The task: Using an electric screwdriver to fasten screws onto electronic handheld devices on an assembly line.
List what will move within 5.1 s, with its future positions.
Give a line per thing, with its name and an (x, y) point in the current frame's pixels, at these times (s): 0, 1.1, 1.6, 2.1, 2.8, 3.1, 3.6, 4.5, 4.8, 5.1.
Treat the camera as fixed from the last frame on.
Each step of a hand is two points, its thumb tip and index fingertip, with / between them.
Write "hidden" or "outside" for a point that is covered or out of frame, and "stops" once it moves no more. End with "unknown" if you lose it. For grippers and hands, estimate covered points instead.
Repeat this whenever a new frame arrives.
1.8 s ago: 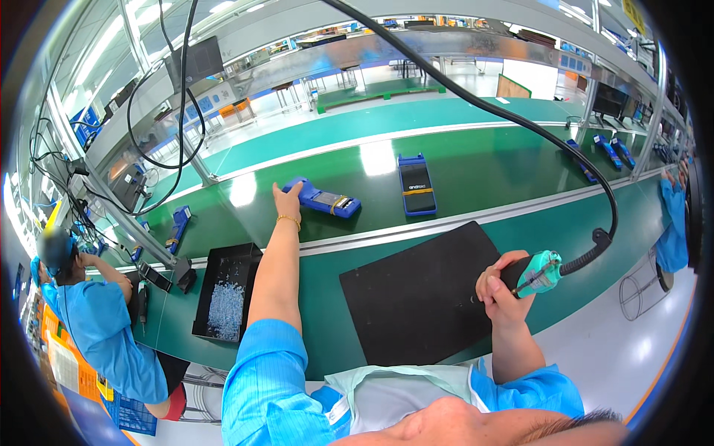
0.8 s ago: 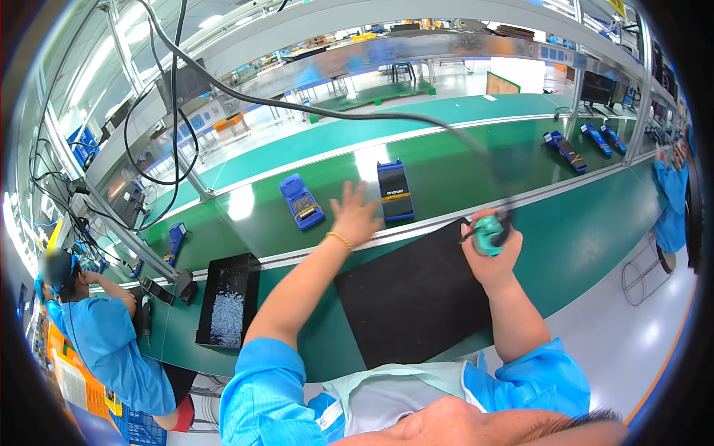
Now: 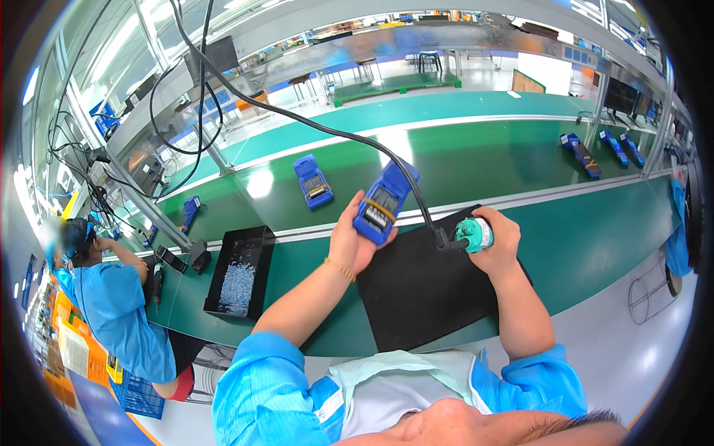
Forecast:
teal and black electric screwdriver: (473, 234) (440, 208) (435, 212) (411, 248) (393, 242) (381, 244) (394, 230) (406, 232) (432, 226) (468, 226)
blue handheld terminal with rubber band: (385, 201) (381, 275) (384, 272) (383, 275) (382, 275) (380, 274) (380, 275) (379, 274) (379, 273) (386, 270)
left hand: (357, 208)/(363, 192) (387, 335)/(390, 260) (395, 300)/(408, 267) (397, 291)/(410, 268) stops
right hand: (466, 226)/(476, 212) (392, 242)/(394, 215) (401, 239)/(405, 210) (367, 273)/(372, 247) (355, 269)/(362, 242) (341, 278)/(348, 257) (356, 256)/(365, 241) (363, 263)/(374, 240) (393, 254)/(400, 225) (422, 250)/(430, 226)

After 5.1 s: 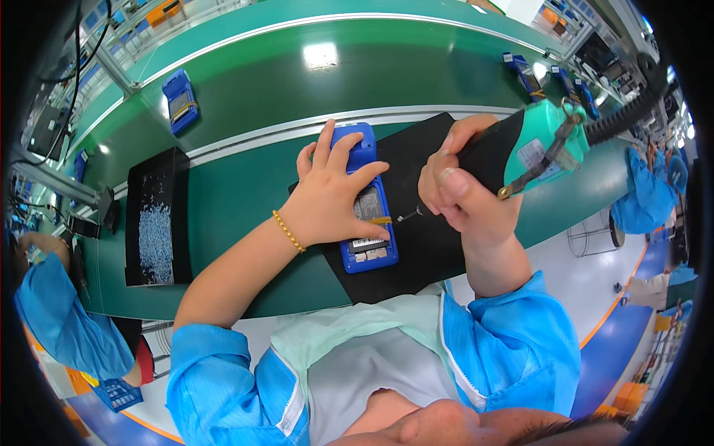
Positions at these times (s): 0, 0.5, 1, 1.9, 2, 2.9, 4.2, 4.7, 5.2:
teal and black electric screwdriver: (511, 154) (517, 161) (516, 128) (441, 137) (471, 133) (511, 186) (462, 187) (465, 184) (473, 188)
blue handheld terminal with rubber band: (363, 198) (365, 197) (384, 201) (379, 215) (382, 212) (353, 197) (350, 197) (345, 199) (343, 199)
left hand: (378, 233)/(384, 172) (384, 212)/(376, 180) (374, 230)/(372, 175) (367, 210)/(369, 168) (369, 217)/(375, 171) (367, 231)/(374, 179) (374, 210)/(377, 175) (373, 209)/(377, 176) unknown
right hand: (437, 177)/(446, 141) (441, 194)/(447, 150) (473, 185)/(455, 151) (393, 189)/(401, 173) (418, 187)/(417, 151) (436, 220)/(445, 175) (377, 217)/(396, 184) (379, 214)/(399, 169) (387, 221)/(403, 178)

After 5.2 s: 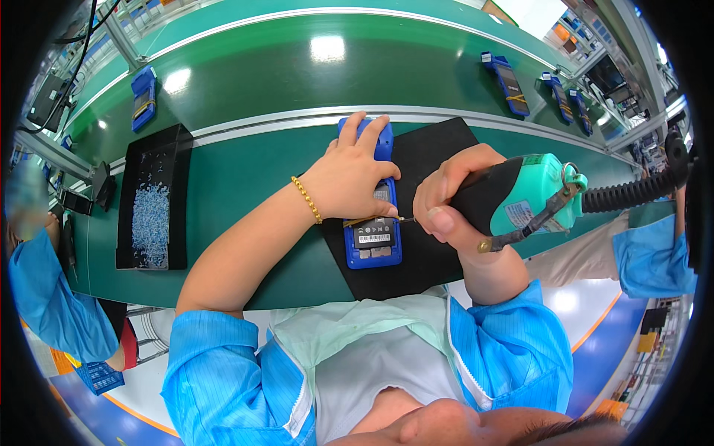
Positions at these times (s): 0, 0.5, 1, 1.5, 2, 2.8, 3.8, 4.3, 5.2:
teal and black electric screwdriver: (508, 196) (533, 192) (562, 186) (567, 180) (533, 209) (451, 235) (430, 242) (436, 240) (499, 244)
blue handheld terminal with rubber band: (370, 195) (368, 195) (372, 209) (385, 224) (385, 224) hidden hidden hidden (348, 206)
right hand: (419, 222)/(439, 179) (481, 210)/(489, 166) (549, 186)/(544, 156) (557, 171)/(554, 148) (460, 235)/(468, 183) (370, 271)/(379, 215) (338, 274)/(362, 236) (346, 270)/(367, 234) (453, 269)/(456, 200)

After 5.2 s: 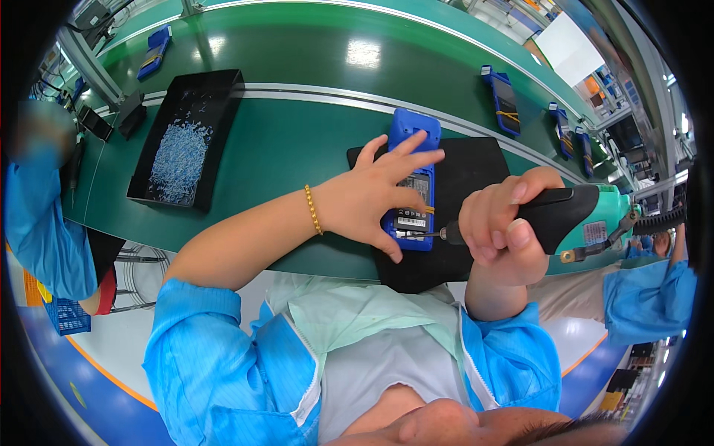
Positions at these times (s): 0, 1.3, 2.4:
teal and black electric screwdriver: (552, 220) (546, 242) (548, 243)
left hand: (393, 257)/(418, 217) (395, 230)/(412, 238) (397, 235)/(408, 236)
right hand: (522, 232)/(521, 185) (479, 250)/(505, 219) (476, 244)/(498, 220)

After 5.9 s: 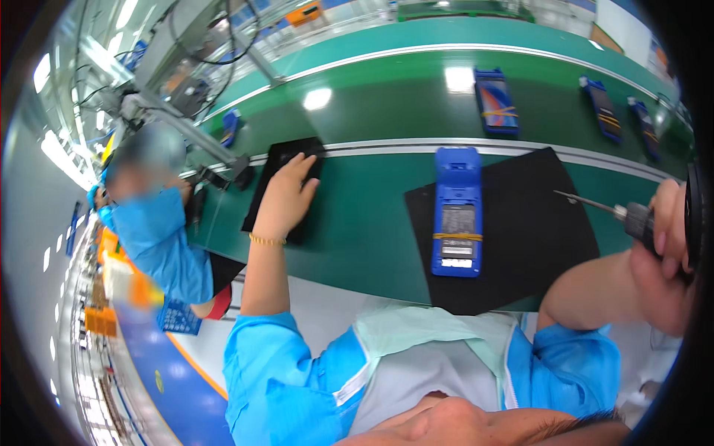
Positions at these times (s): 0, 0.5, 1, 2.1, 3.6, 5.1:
blue handheld terminal with rubber band: (457, 212) (450, 205) (395, 127) (364, 96) stops
blue handheld terminal with rubber band: (495, 100) (495, 100) (495, 100) (452, 94) (457, 223) (457, 201)
black work mat: (500, 231) (500, 231) (500, 231) (500, 231) (505, 221) (474, 201)
left hand: (315, 187)/(312, 158) (467, 280)/(473, 252) (407, 168)/(414, 150) (443, 99)/(440, 92) (422, 217)/(415, 179) (439, 242)/(452, 162)

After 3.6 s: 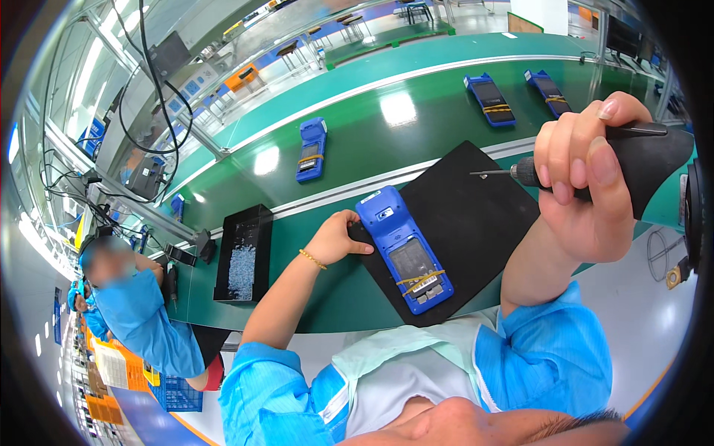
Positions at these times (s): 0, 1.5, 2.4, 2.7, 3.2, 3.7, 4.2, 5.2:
teal and black electric screwdriver: (619, 167) (381, 173) (363, 197) (359, 203) (349, 216) (350, 210) (361, 210) (360, 189)
blue handheld terminal with rubber band: (404, 250) (396, 231) stops
black work mat: (448, 234) (407, 226) stops
left hand: (369, 253)/(357, 220) (388, 271)/(379, 197) (382, 257)/(377, 205) (383, 257)/(379, 204) (381, 251)/(379, 204) (384, 257)/(379, 205) (384, 255)/(379, 204) (381, 263)/(377, 207)
right hand: (600, 163)/(600, 98) (367, 187)/(362, 154) (339, 231)/(338, 198) (336, 232)/(339, 199) (330, 250)/(326, 219) (338, 257)/(329, 225) (338, 249)/(342, 225) (338, 220)/(343, 188)

